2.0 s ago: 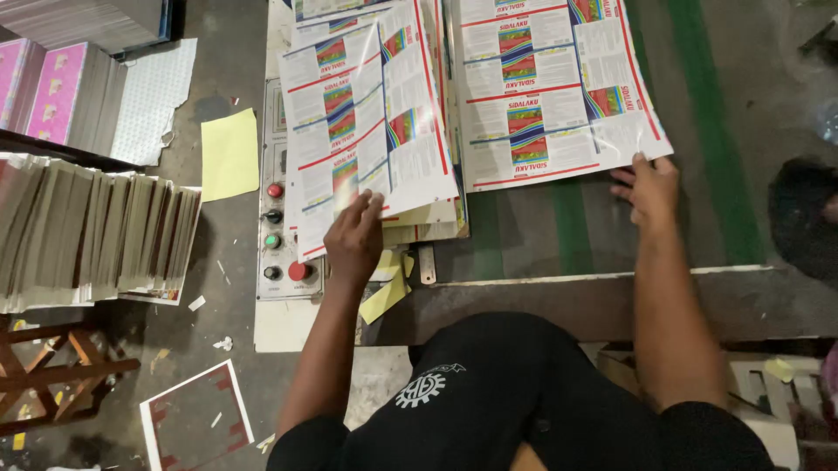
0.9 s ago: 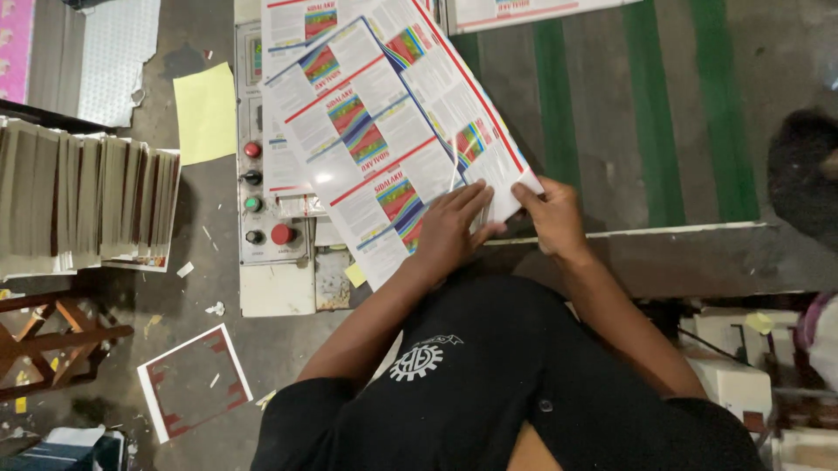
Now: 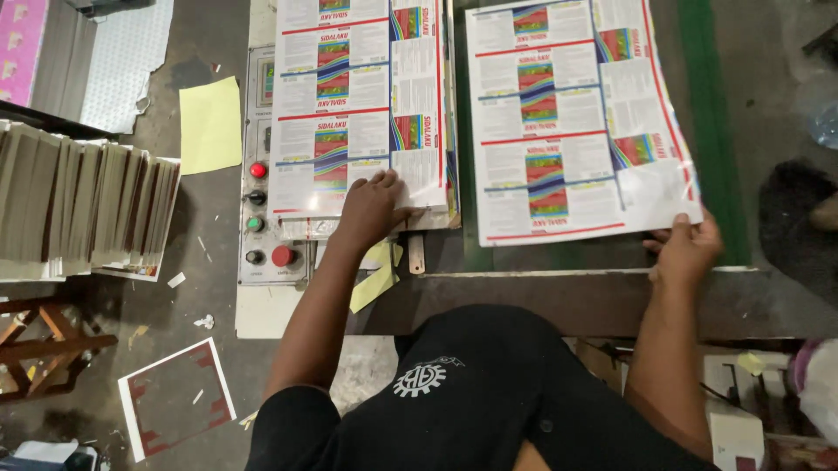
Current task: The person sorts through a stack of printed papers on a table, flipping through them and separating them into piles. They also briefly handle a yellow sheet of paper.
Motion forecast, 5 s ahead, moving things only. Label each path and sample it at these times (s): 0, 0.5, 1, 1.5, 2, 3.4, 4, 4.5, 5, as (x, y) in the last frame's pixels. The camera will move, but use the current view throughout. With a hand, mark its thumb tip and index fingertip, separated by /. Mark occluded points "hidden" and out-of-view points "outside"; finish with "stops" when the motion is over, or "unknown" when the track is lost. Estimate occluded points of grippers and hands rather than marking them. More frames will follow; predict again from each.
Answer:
printed label sheet: (576, 120) (551, 22) outside outside outside hidden hidden hidden hidden
printed label sheet: (359, 105) (359, 105) (350, 73) (426, 119) (551, 112) outside outside outside hidden
printed label sheet: hidden hidden hidden (301, 102) (301, 102) (374, 75) (516, 124) (570, 120) (561, 36)
printed label sheet: hidden hidden hidden hidden hidden (278, 127) (278, 127) (355, 94) (353, 93)
left hand: (414, 213)/(395, 184) (401, 211)/(398, 190) (387, 186)/(389, 182) (487, 227)/(489, 214) (405, 211)/(396, 174) (423, 181)/(422, 178) (432, 204)/(431, 190) (392, 201)/(396, 197) (398, 190)/(396, 188)
right hand: (680, 213)/(684, 201) (639, 120)/(634, 112) (602, 176)/(605, 160) (501, 210)/(489, 204) (627, 209)/(623, 205) (539, 198)/(535, 181) (604, 214)/(603, 203) (642, 221)/(640, 215) (630, 137)/(625, 134)

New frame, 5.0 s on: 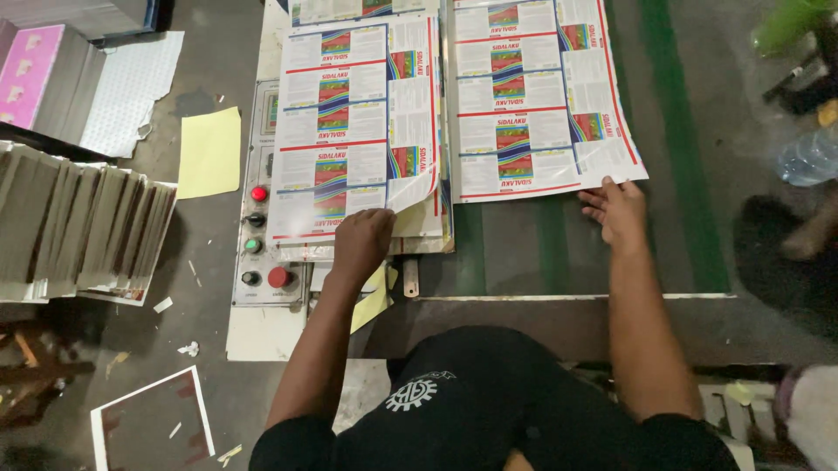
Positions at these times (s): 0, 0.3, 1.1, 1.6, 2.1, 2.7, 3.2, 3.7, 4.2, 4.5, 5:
printed label sheet: (540, 92) (541, 53) (541, 53) (541, 53) hidden hidden hidden hidden hidden hidden hidden
printed label sheet: (356, 131) (372, 138) (513, 169) (552, 174) (540, 115) (562, 63) (562, 63) (562, 63) hidden hidden hidden
printed label sheet: hidden hidden (342, 129) (358, 133) (361, 126) (424, 172) (503, 181) (574, 186) (559, 141) (570, 91) (570, 91)
printed label sheet: hidden hidden hidden hidden hidden (335, 130) (335, 130) (335, 130) (384, 126) (375, 124) (442, 171)
left hand: (391, 220)/(390, 219) (413, 229)/(412, 218) (415, 232)/(409, 204) (396, 225)/(393, 219) (389, 208)/(386, 208) (493, 270)/(490, 262) (426, 237)/(422, 218) (404, 233)/(401, 214) (400, 208)/(398, 209) (396, 213)/(397, 212) (500, 275)/(497, 264)
right hand: (607, 180)/(602, 176) (567, 225)/(567, 214) (611, 256)/(606, 250) (641, 273)/(638, 268) (615, 200)/(611, 196) (506, 266)/(498, 252) (596, 255)/(594, 245) (655, 281)/(656, 270) (613, 230)/(612, 224) (611, 221)/(611, 212) (510, 274)/(501, 262)

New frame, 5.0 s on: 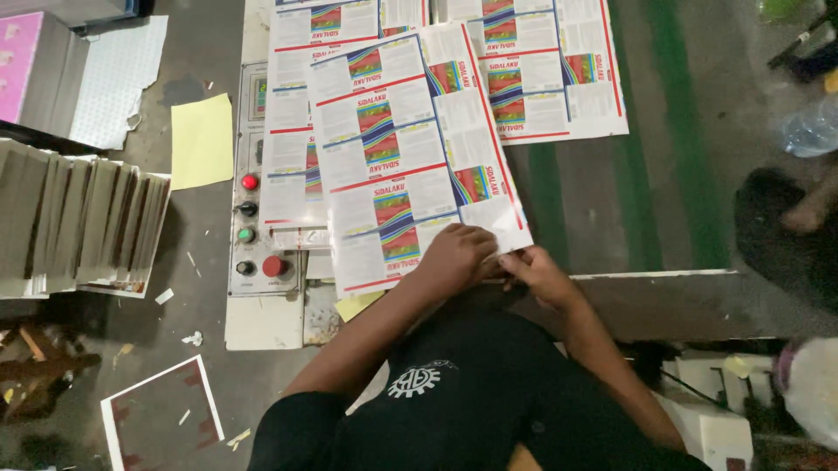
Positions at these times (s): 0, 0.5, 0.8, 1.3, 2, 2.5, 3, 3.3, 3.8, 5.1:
printed label sheet: (412, 157) (499, 160) (547, 166) (549, 142) (494, 7) (494, 7) (494, 7) (494, 7) (494, 7) hidden
printed label sheet: (291, 124) (291, 124) (291, 124) (360, 111) (372, 151) (476, 162) (553, 175) (549, 177) (546, 118) (524, 39)
printed label sheet: hidden hidden hidden hidden (258, 117) (258, 117) (332, 110) (339, 114) (372, 140) (560, 181)
printed label sheet: hidden hidden hidden hidden hidden hidden hidden hidden (337, 14) (347, 109)
left hand: (494, 260)/(492, 249) (416, 218)/(407, 194) (404, 228)/(393, 202) (385, 193)/(385, 194) (474, 240)/(470, 234) (417, 213)/(417, 200) (391, 208)/(389, 196) (375, 193)/(379, 192) (411, 228)/(408, 224) (382, 211)/(380, 201)
right hand: (506, 258)/(497, 247) (606, 245)/(599, 239) (642, 260)/(636, 255) (627, 247)/(621, 242) (529, 240)/(523, 222) (590, 235)/(583, 235) (652, 273)/(647, 266) (642, 280)/(637, 275) (625, 219)/(628, 207) (648, 288)/(645, 278)

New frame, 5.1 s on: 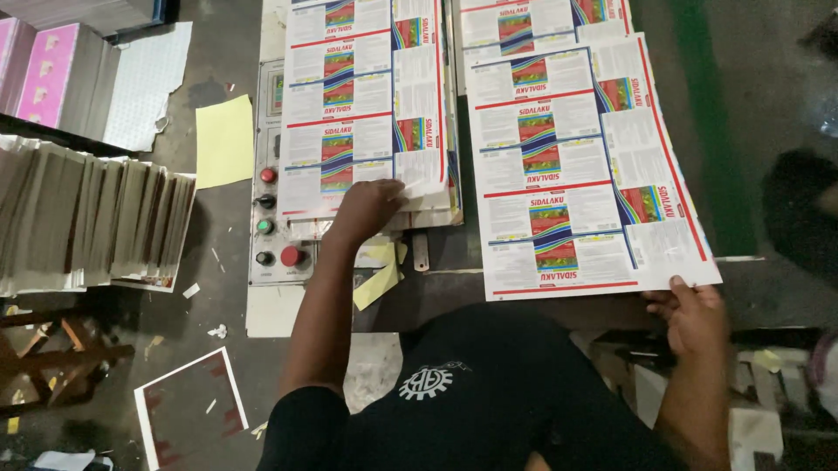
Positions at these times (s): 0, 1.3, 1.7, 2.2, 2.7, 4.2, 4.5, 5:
printed label sheet: (583, 170) (543, 83) (543, 83) (543, 83) (543, 83) hidden hidden hidden
printed label sheet: (364, 102) (418, 170) (455, 179) (551, 177) (564, 168) (602, 48) stops
printed label sheet: hidden (286, 123) (286, 123) (286, 123) (286, 123) (361, 88) (423, 138) (530, 152)
left hand: (400, 204)/(398, 193) (527, 273)/(518, 259) (467, 219)/(468, 208) (423, 213)/(417, 187) (413, 204)/(409, 180) (372, 148)/(368, 150) (492, 243)/(495, 228) (420, 203)/(409, 177)
right hand: (675, 279)/(672, 269) (550, 275)/(540, 252) (611, 244)/(608, 228) (678, 262)/(677, 245) (673, 280)/(671, 271) (587, 244)/(582, 229) (518, 238)/(507, 229) (631, 246)/(626, 240)

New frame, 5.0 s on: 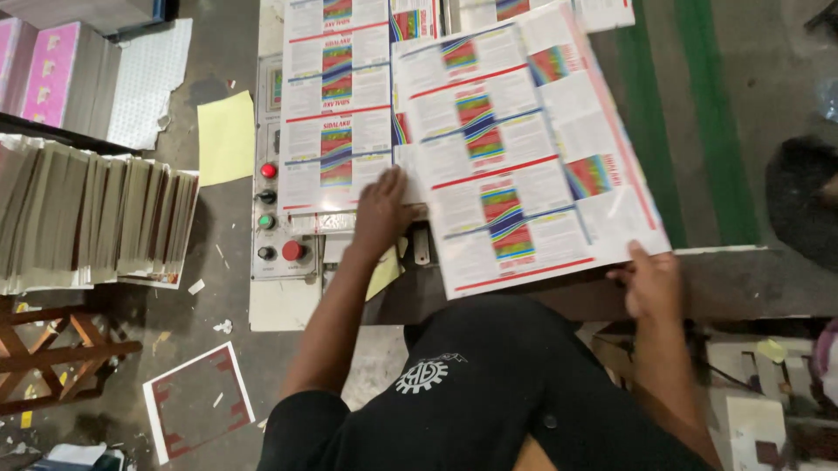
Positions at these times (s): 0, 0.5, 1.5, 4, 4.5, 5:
printed label sheet: (524, 150) (557, 130) (537, 17) hidden hidden hidden
printed label sheet: (347, 102) (353, 105) (353, 94) (553, 1) stops
printed label sheet: hidden hidden hidden (389, 86) (389, 86) (409, 110)
left hand: (417, 205)/(405, 178) (383, 195)/(389, 189) (317, 141)/(319, 146) outside (468, 185)/(438, 149) (462, 201)/(461, 189)
right hand: (630, 244)/(625, 238) (655, 226)/(652, 218) (552, 214)/(552, 198) (690, 170)/(688, 158) (613, 202)/(606, 190) (514, 210)/(503, 200)

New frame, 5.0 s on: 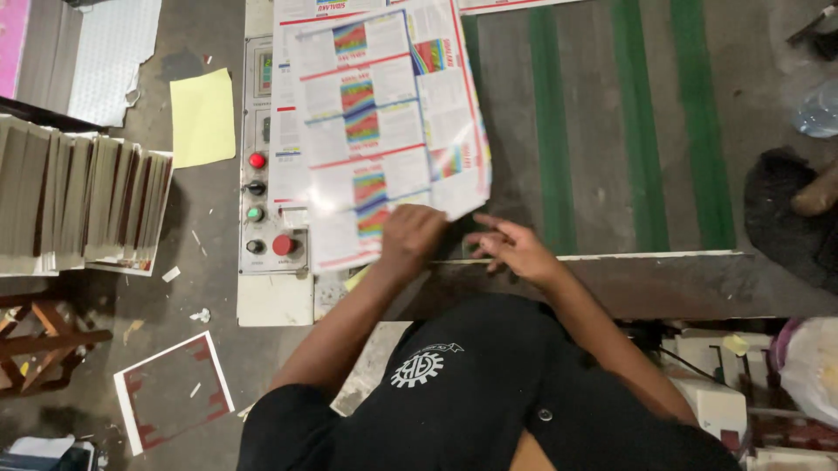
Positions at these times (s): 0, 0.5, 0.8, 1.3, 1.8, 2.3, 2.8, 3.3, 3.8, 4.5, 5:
printed label sheet: (390, 131) (425, 129) (273, 79) (252, 64) outside (474, 64) (541, 69) (525, 7) outside stops
printed label sheet: hidden (518, 167) (547, 80) outside outside outside outside outside hidden hidden hidden
printed label sheet: hidden (332, 76) (332, 76) (332, 76) (332, 76) (332, 76) (332, 76) (332, 76) (338, 80) (437, 84) (564, 94)
left hand: (442, 231)/(441, 219) (433, 182)/(432, 178) (162, 153)/(180, 159) (182, 172)/(182, 171) (378, 151)/(382, 134) (516, 210)/(522, 194) (414, 218)/(391, 178) (390, 204)/(387, 192) (366, 167)/(370, 167) (504, 215)/(499, 193) (402, 203)/(394, 175)
right hand: (493, 236)/(483, 222) (536, 211)/(536, 203) (618, 181)/(630, 167) (604, 80)/(609, 69) (562, 69)/(569, 60) (566, 196)/(562, 186) (620, 181)/(620, 173) (606, 110)/(604, 104) (572, 191)/(568, 179) (521, 187)/(510, 179) (642, 187)/(643, 181)

